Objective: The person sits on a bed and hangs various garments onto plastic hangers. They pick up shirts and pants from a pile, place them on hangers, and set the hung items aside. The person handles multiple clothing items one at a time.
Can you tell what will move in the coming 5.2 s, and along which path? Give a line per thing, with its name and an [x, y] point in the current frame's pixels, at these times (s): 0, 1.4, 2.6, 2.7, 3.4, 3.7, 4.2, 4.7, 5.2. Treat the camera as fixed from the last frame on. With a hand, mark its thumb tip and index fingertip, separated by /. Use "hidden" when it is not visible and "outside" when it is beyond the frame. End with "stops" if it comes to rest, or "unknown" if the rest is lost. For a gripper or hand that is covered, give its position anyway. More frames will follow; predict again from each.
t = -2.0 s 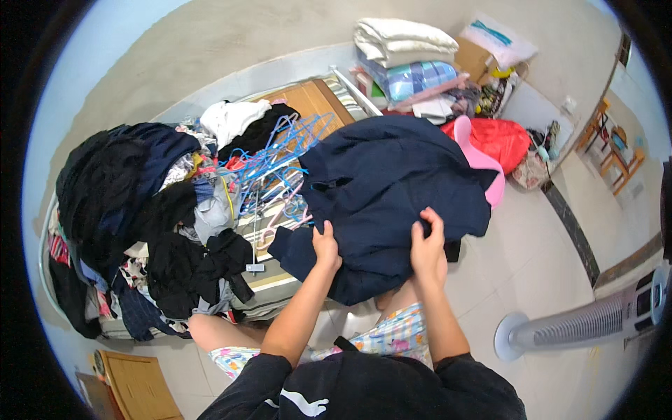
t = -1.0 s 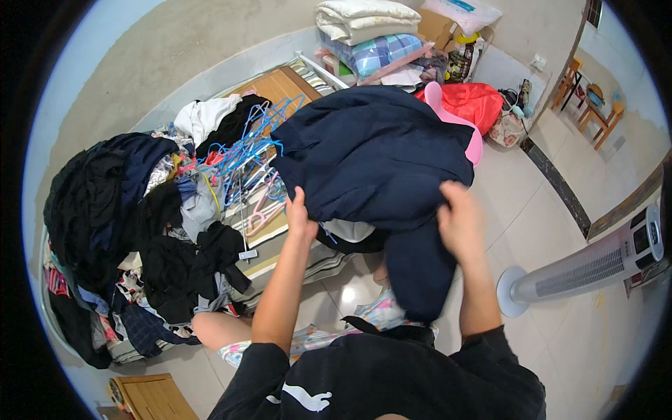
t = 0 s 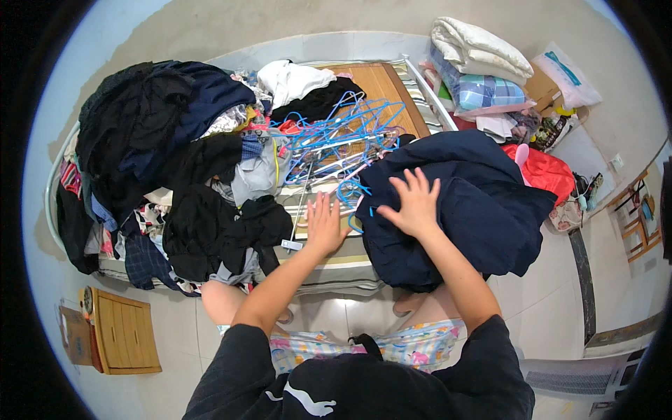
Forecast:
navy blue jacket: [457, 208] [457, 203] [460, 201] [455, 199] [443, 213] stops
bunch of plastic hangers: [334, 145] [333, 129] [327, 125] [321, 126] [322, 133] stops
pink plastic hanger: [333, 206] [333, 206] [336, 158] [331, 158] [328, 169] stops
black top with gray collar lining: [202, 231] [202, 231] [202, 231] [202, 231] [202, 231] [202, 231] [196, 243] [269, 218] [309, 255]
left hand: [347, 226]/[337, 202] [342, 175]/[357, 166] [332, 163]/[349, 149] [331, 164]/[349, 148] [292, 244]/[289, 233] [241, 220]/[225, 209] [190, 241]/[170, 244] [196, 232]/[179, 231] [266, 261]/[261, 245]
right hand: [388, 210]/[398, 183] [371, 214]/[373, 202] [369, 224]/[370, 222] [367, 223]/[368, 222] [377, 210]/[377, 210] [328, 199]/[325, 194] [197, 222]/[183, 195] [309, 215]/[312, 196] [351, 260]/[348, 245]

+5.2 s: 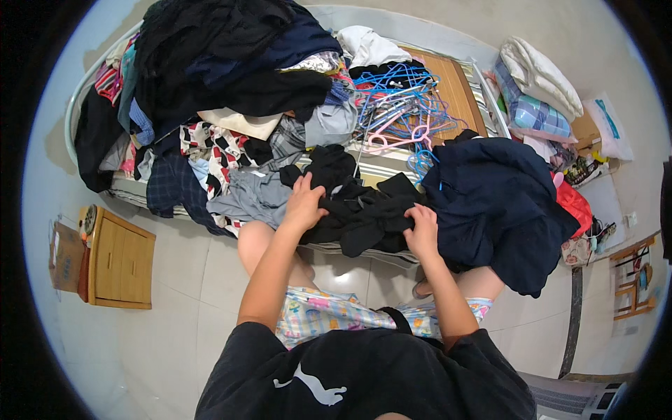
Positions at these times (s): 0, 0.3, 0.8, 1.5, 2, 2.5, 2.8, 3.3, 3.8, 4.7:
black top with gray collar lining: [362, 215] [376, 208] [297, 221] [295, 223] [264, 196] [274, 213] [275, 215] [268, 218] [270, 217] [396, 217]
left hand: [320, 212]/[321, 194] [264, 173]/[268, 160] [193, 222]/[187, 217] [267, 210]/[259, 188] [188, 136]/[179, 130] [292, 244]/[291, 239] [300, 240]/[292, 238] [267, 250]/[281, 254] [277, 264]/[261, 249] [433, 255]/[461, 232]
right hand: [406, 229]/[408, 213] [493, 190]/[494, 182] [399, 261]/[396, 264] [337, 219]/[338, 209] [336, 234]/[329, 209] [314, 250]/[318, 236] [305, 275]/[305, 269] [293, 245]/[296, 239] [312, 218]/[313, 217] [490, 238]/[512, 215]

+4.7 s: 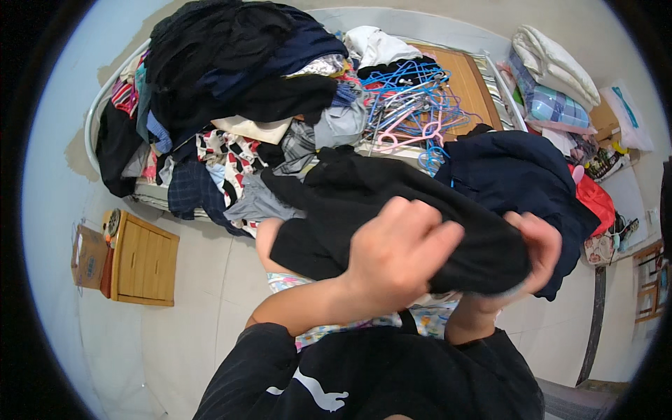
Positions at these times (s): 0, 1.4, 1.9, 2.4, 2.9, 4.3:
pink plastic hanger: [412, 136] [412, 136] [412, 136] [412, 136] [412, 136] [454, 181]
black top with gray collar lining: [388, 215] [381, 241] [374, 234] [357, 212] [346, 206] [349, 216]
left hand: [421, 254]/[448, 230] [387, 268]/[406, 251] [353, 231]/[373, 242] [323, 179]/[349, 182] [362, 196]/[371, 193] [324, 192]/[341, 181]
right hand: [479, 236]/[504, 210] [414, 239]/[418, 219] [373, 249]/[381, 237] [383, 235]/[379, 229] [397, 187]/[395, 186] [458, 255]/[456, 231]

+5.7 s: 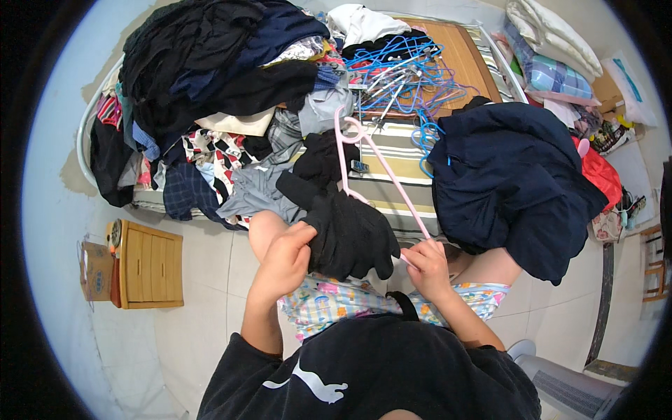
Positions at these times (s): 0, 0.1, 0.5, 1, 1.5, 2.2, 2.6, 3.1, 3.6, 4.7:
pink plastic hanger: [373, 184] [374, 182] [365, 199] [385, 180] [357, 260] [270, 197] [238, 182] [323, 203] [343, 88] outside
black top with gray collar lining: [346, 233] [347, 232] [344, 241] [348, 232] [386, 222] [364, 178] [357, 199] [400, 238] [391, 180] [494, 35]
left hand: [306, 245]/[315, 237] [304, 235]/[310, 230] [310, 237]/[323, 229] [330, 249]/[336, 215] [335, 252]/[349, 231] [260, 201]/[277, 170] [205, 178]/[228, 174] [299, 210]/[317, 176] [288, 208]/[307, 196] [381, 129]/[402, 90]
right hand: [410, 263]/[403, 252] [409, 260]/[402, 250] [396, 271]/[390, 259] [374, 220]/[368, 216] [441, 146]/[417, 155] [432, 256]/[435, 228] [464, 214]/[477, 209] [475, 187]/[471, 194] [462, 159]/[456, 141] [556, 116]/[545, 96]

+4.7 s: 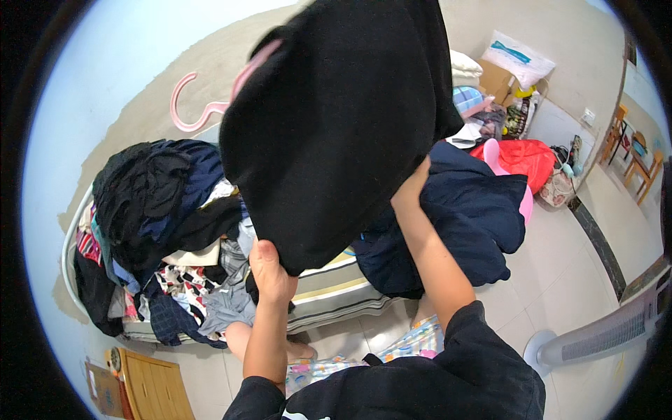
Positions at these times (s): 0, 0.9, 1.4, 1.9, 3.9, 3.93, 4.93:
navy blue jacket: [462, 218] [438, 264] [473, 237] [450, 236] [446, 227] stops
pink plastic hanger: [226, 103] [340, 209] stops
black top with gray collar lining: [336, 126] [437, 198] [425, 205] [393, 204] stops
black garment with pink trim: hidden hidden hidden [160, 176] [272, 298] [274, 298] [308, 295]
left hand: [258, 242]/[274, 209] [372, 228]/[383, 231] [366, 242]/[371, 252] [375, 270]/[376, 278] [242, 272]/[235, 268] [252, 275]/[243, 269] [306, 294]/[303, 291]
right hand: [425, 151]/[413, 139] [452, 260]/[453, 241] [540, 188]/[539, 182] [458, 189]/[460, 178] [320, 281]/[322, 285] [320, 281]/[322, 285] [326, 304]/[325, 282]

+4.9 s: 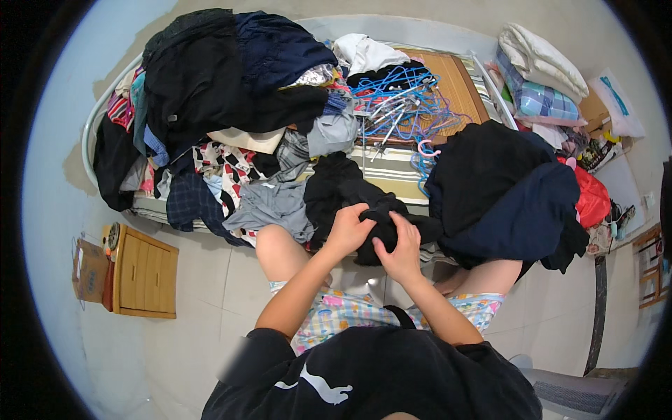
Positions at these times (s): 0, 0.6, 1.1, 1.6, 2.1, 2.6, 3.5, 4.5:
black garment with pink trim: [376, 223] [420, 205] [386, 253] [334, 253] [272, 196] [263, 197] [228, 203] [228, 203]
large black garment: [197, 76] [197, 76] [197, 76] [197, 76] [197, 76] [197, 76] [234, 130] [317, 185]
black garment with white label: hidden hidden hidden hidden hidden hidden [181, 65] [191, 55]
left hand: [370, 220]/[367, 215] [286, 209]/[292, 174] [331, 268]/[328, 258] [295, 250]/[296, 251] [287, 162]/[277, 155] [274, 164]/[263, 161] [238, 170]/[213, 174] [255, 162]/[245, 158]
right hand: [386, 239]/[396, 215] [470, 201]/[483, 171] [419, 260]/[416, 241] [410, 231]/[397, 233] [344, 146]/[344, 146] [298, 154]/[296, 146] [318, 156]/[318, 150] [205, 40]/[205, 39]

